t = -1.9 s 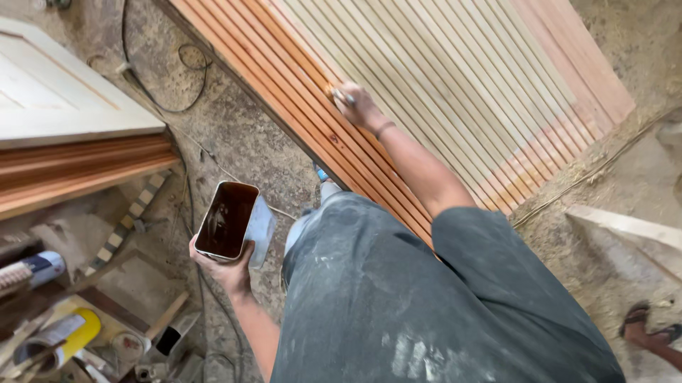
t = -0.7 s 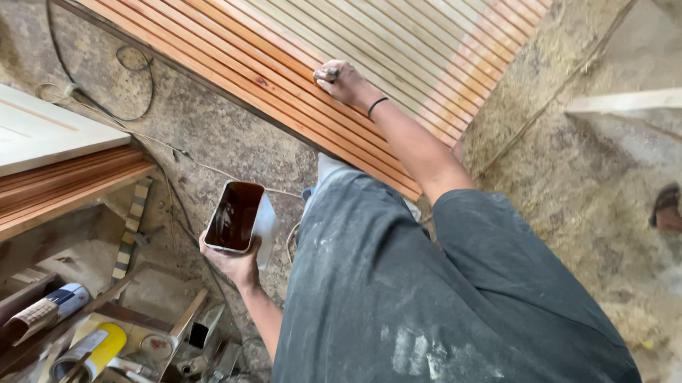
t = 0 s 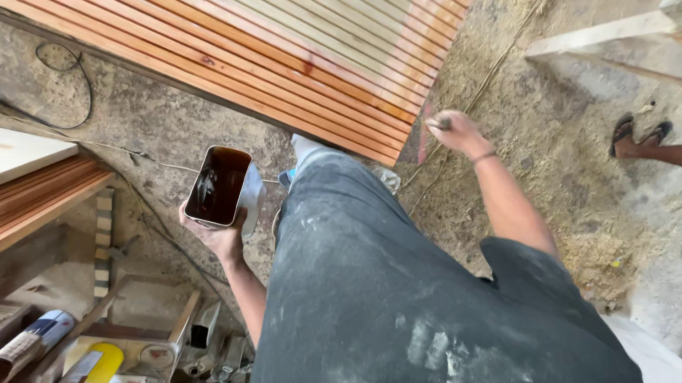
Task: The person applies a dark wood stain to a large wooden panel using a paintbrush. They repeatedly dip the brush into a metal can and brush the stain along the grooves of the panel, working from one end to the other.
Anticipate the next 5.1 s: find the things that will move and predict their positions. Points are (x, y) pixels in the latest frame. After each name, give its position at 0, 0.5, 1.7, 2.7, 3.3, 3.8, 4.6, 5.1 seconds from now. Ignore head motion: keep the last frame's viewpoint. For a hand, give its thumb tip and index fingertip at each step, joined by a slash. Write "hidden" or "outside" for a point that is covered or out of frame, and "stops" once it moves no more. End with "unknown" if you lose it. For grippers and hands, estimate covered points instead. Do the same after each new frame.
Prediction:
open rectangular metal can: (224, 188) (223, 196) (213, 202) (199, 194) (204, 195) (204, 196) (212, 196) (209, 184)
wooden-handled paintbrush: (438, 123) (281, 38) (230, 178) (223, 140) (265, 119) (266, 25) (344, 77) (424, 104)
left hand: (247, 213)/(187, 203) (248, 216)/(189, 211) (245, 215)/(186, 187) (231, 200)/(162, 180) (233, 209)/(172, 185) (227, 215)/(172, 209) (232, 214)/(177, 205) (230, 207)/(176, 193)
right hand: (428, 131)/(440, 138) (279, 41)/(287, 44) (229, 188)/(215, 183) (211, 135)/(225, 139) (253, 120)/(255, 128) (254, 38)/(266, 42) (341, 79)/(337, 80) (416, 114)/(421, 108)

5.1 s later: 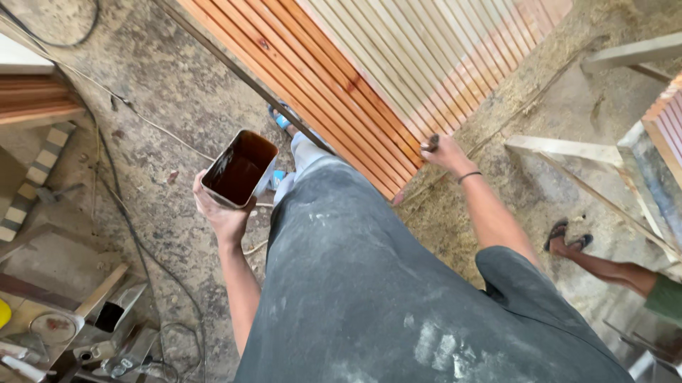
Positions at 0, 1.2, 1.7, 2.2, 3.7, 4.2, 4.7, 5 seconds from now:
open rectangular metal can: (241, 170) (237, 140) (162, 129) (122, 87) (23, 9) outside outside outside
wooden-handled paintbrush: (429, 145) (441, 102) outside hidden outside (328, 9) outside outside
left hand: (253, 196)/(209, 171) (251, 166)/(199, 137) (196, 144)/(127, 149) (162, 110)/(80, 112) (74, 35)/outside outside outside outside
right hand: (422, 152)/(426, 147) (430, 105)/(435, 104) outside unknown

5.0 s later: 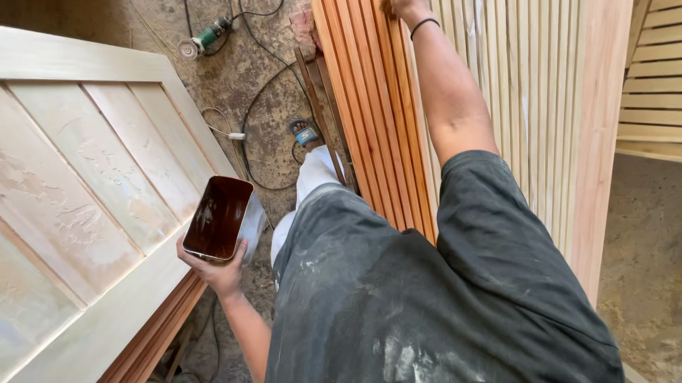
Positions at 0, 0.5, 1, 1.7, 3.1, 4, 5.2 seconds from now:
open rectangular metal can: (225, 219) (240, 158) (229, 118) (183, 79) (212, 58) (230, 54) (253, 46)
wooden-handled paintbrush: (388, 6) (429, 163) (433, 109) outside (391, 88) (266, 51) (351, 42)
left hand: (246, 233)/(183, 228) (258, 185)/(203, 154) (242, 153)/(184, 117) (205, 109)/(138, 83) (218, 93)/(172, 38) (253, 95)/(220, 14) (261, 89)/(232, 7)
right hand: outside/(397, 15) (424, 161)/(424, 157) (423, 114)/(428, 116) outside (381, 93)/(388, 99) (258, 60)/(255, 52) (344, 28)/(337, 33)

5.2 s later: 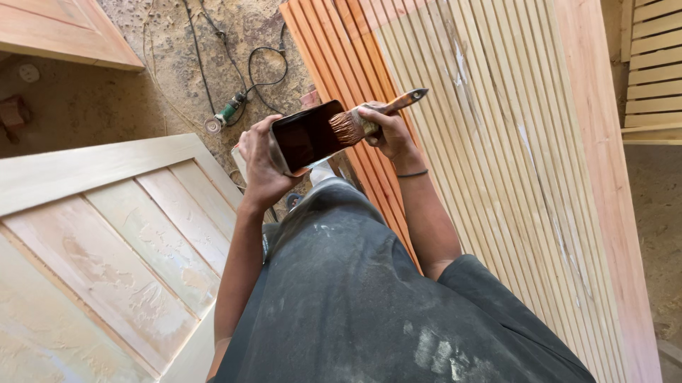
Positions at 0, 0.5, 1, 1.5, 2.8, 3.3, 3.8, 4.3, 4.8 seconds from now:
open rectangular metal can: (298, 141) (289, 151) (281, 166) (298, 190) (298, 260) (315, 279) (338, 345) (345, 338) (375, 356)
wooden-handled paintbrush: (373, 116) (400, 41) (414, 86) (426, 127) hidden (464, 205) (502, 271) (446, 161) (545, 335)
left hand: (308, 172)/(279, 118) (295, 178)/(258, 140) (297, 194)/(248, 168) (304, 216)/(270, 185) (315, 282)/(266, 271) (325, 302)/(283, 284) (350, 360)/(309, 343) (361, 362)/(317, 357) (380, 382)/(348, 358)
right hand: (366, 107)/(360, 111) (392, 45)/(394, 46) unknown

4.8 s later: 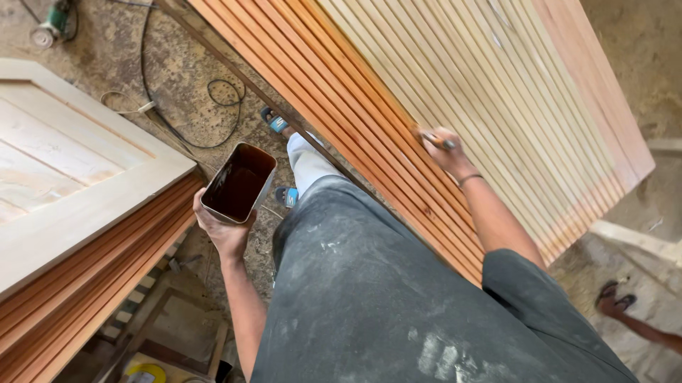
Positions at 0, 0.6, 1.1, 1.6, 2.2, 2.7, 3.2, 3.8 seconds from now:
open rectangular metal can: (240, 184) (273, 220) (287, 214) (308, 220) (310, 263) (334, 258) (353, 259) (358, 265)
wooden-handled paintbrush: (433, 139) (384, 51) (409, 87) (525, 198) (374, 71) (490, 189) (518, 191) (526, 209)
left hand: (255, 209)/(206, 189) (292, 239)/(242, 232) (306, 233)/(254, 222) (321, 245)/(279, 226) (328, 279)/(280, 275) (349, 283)/(308, 270) (366, 281)/(326, 265) (371, 288)/(332, 272)
right hand: (424, 137)/(422, 134) (383, 58)/(385, 57) (406, 92)/(413, 92) (516, 202)/(522, 200) (370, 77)/(376, 78) (485, 193)/(484, 194) (515, 192)/(518, 198) (515, 205)/(522, 216)

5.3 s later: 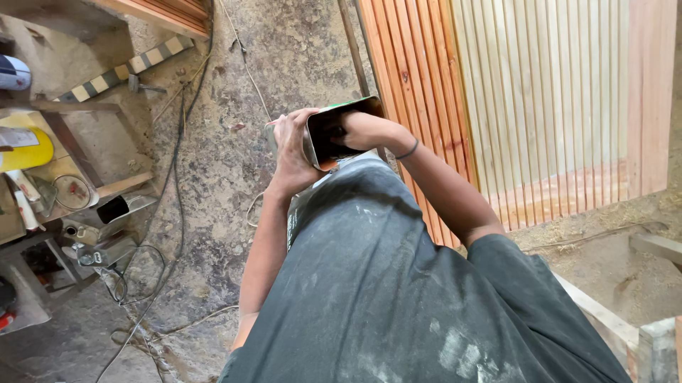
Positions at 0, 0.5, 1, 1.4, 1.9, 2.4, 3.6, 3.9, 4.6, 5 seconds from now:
open rectangular metal can: (330, 133) (322, 121) (332, 128) (343, 138) (338, 122) (350, 120) (368, 205) (341, 166) (340, 59) (353, 27)
wooden-handled paintbrush: (339, 131) (383, 97) (412, 115) (418, 137) (498, 80) hidden (541, 221) (541, 97) (530, 122) (525, 134)
left hand: (338, 164)/(317, 110) (336, 152)/(308, 96) (341, 160)/(317, 101) (336, 167)/(321, 113) (341, 151)/(312, 108) (356, 147)/(323, 105) (365, 233)/(344, 195) (348, 191)/(313, 158) (350, 92)/(309, 52) (354, 61)/(325, 10)
right hand: (328, 139)/(317, 131) (382, 88)/(381, 102) (447, 103)/(433, 106) (418, 129)/(409, 130) (491, 79)/(492, 84) unknown

